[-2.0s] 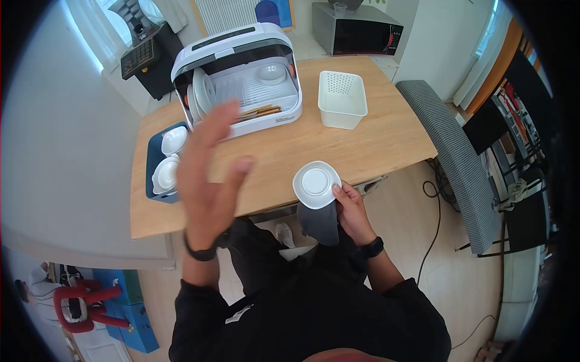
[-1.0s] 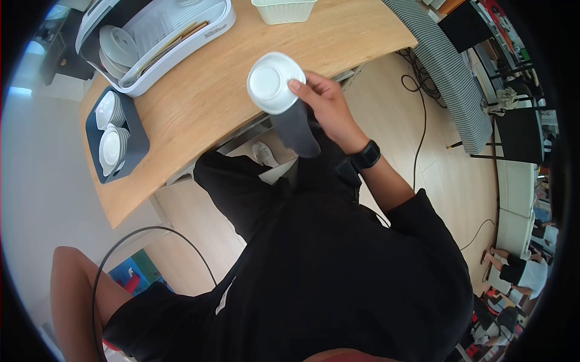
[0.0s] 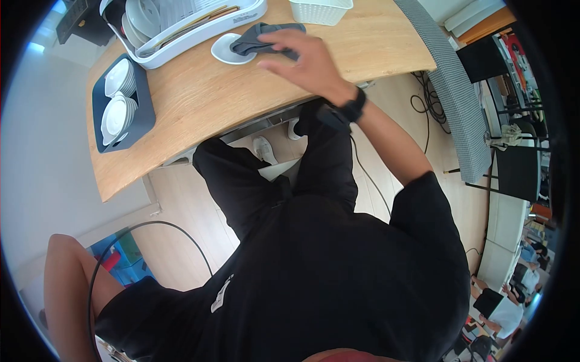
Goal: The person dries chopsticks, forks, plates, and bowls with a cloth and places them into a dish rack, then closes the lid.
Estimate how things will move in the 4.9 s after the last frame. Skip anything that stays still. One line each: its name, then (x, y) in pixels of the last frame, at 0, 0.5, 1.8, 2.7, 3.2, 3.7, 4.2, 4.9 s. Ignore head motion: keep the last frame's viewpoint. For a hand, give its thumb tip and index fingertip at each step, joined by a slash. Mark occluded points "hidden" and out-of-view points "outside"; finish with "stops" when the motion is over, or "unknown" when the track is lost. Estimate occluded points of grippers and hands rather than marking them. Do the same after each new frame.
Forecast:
gray cloth: (267, 39) (267, 39) (267, 39) (267, 39) (252, 40) (247, 57) (266, 66) (257, 47)
small white squarish bowl: (233, 49) (233, 49) (233, 49) (233, 49) (225, 53) (238, 63) (226, 63) (225, 53)

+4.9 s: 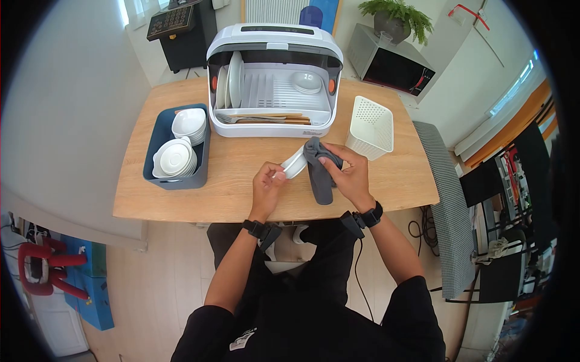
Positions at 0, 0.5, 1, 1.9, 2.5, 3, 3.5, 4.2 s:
gray cloth: (320, 168) (317, 174) (309, 184) (319, 181) (376, 173) (378, 175) (378, 174) hidden
small white squarish bowl: (295, 163) (291, 170) (285, 175) (287, 177) (284, 174) (286, 162) (299, 136) (305, 85)
left hand: (285, 173)/(281, 168) (281, 167)/(293, 174) (274, 166)/(288, 179) (268, 167)/(281, 185) (271, 166)/(280, 183) (282, 169)/(283, 172) (293, 144)/(288, 142) (306, 88)/(298, 84)
right hand: (323, 159)/(324, 143) (317, 166)/(316, 151) (306, 180)/(304, 165) (323, 170)/(320, 156) (384, 175)/(380, 166) (375, 179)/(372, 171) (375, 182)/(372, 171) unknown

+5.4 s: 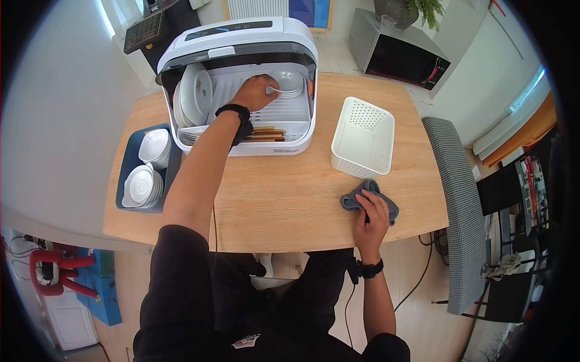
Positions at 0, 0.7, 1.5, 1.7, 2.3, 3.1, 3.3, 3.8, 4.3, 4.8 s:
small white squarish bowl: (154, 146) (154, 146) (154, 146) (154, 146) (155, 146) (166, 161) (200, 190) (217, 198) (216, 200) (220, 198)
left hand: (277, 94)/(276, 89) (237, 111)/(244, 114) (135, 205)/(129, 200) (146, 174)/(139, 164) (159, 163)/(156, 160) (160, 182)/(157, 180) (195, 206)/(192, 203) (208, 213)/(208, 202) (210, 214)/(210, 202) (216, 214)/(212, 201)

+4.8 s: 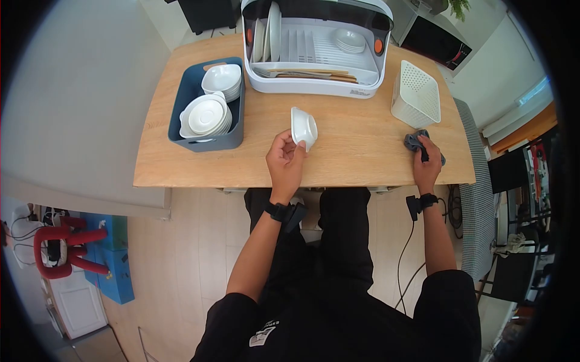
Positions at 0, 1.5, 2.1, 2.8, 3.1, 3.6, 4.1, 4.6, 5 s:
gray cloth: (421, 144) (421, 143) (335, 124) (346, 130) (340, 133) (331, 129) (346, 135) (338, 139) (423, 132)
small white squarish bowl: (304, 129) hidden (327, 145) (312, 134) (313, 135) (320, 143) (307, 130) (317, 139) (314, 137)
right hand: (420, 150)/(420, 137) (419, 150)/(419, 137) (346, 136)/(333, 126) (355, 129)/(346, 118) (350, 136)/(340, 128) (342, 131)/(331, 121) (354, 134)/(344, 124) (349, 139)/(337, 129) (434, 137)/(431, 123)

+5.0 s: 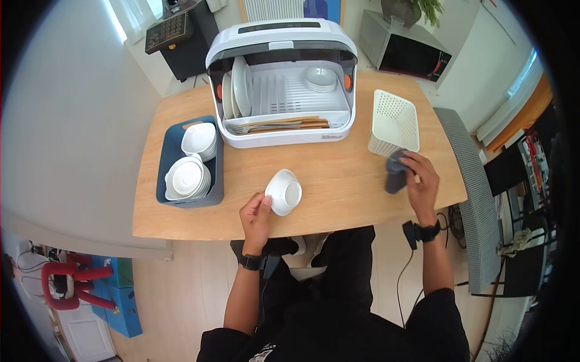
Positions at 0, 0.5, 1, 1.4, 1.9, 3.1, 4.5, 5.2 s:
gray cloth: (397, 169) (431, 173) (432, 172) (433, 173) (434, 172) (433, 171) stops
small white squarish bowl: (284, 192) (276, 186) (304, 136) (328, 85) (330, 77) (325, 75) (320, 76) (320, 76)
left hand: (267, 197)/(272, 192) (267, 198)/(266, 188) (295, 157)/(294, 138) (319, 94)/(323, 85) (321, 83)/(328, 78) (333, 85)/(313, 78) (212, 142)/(194, 124) (207, 143)/(184, 119)
right hand: (410, 171)/(404, 159) (428, 179)/(427, 169) stops

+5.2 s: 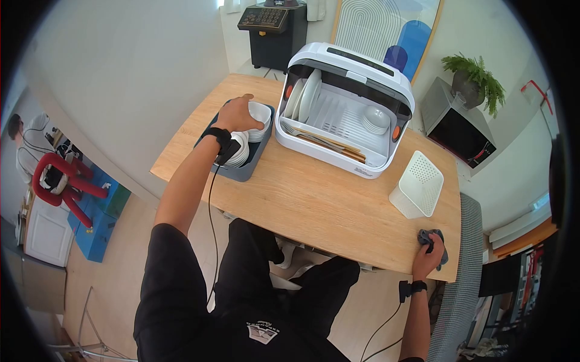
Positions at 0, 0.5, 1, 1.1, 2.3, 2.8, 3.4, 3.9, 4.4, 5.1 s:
gray cloth: (431, 242) (432, 243) (423, 241) (408, 238) (331, 234) (352, 215) (330, 224) (335, 225) stops
small white squarish bowl: (256, 115) (300, 174) (329, 212) (326, 214) (319, 203) (322, 215) (325, 221) (321, 220) stops
left hand: (259, 127)/(250, 98) (293, 179)/(299, 155) (325, 233)/(324, 188) (322, 232)/(321, 188) (315, 217)/(312, 182) (322, 234)/(319, 190) (323, 238)/(322, 196) (319, 234)/(324, 197) (317, 229)/(325, 200) (315, 230)/(322, 201)
right hand: (428, 246)/(432, 236) (427, 246)/(435, 232) (420, 247)/(426, 232) (408, 243)/(413, 229) (337, 236)/(332, 225) (358, 218)/(355, 202) (335, 230)/(329, 217) (344, 232)/(335, 222) (338, 224)/(334, 212) (343, 224)/(340, 212)

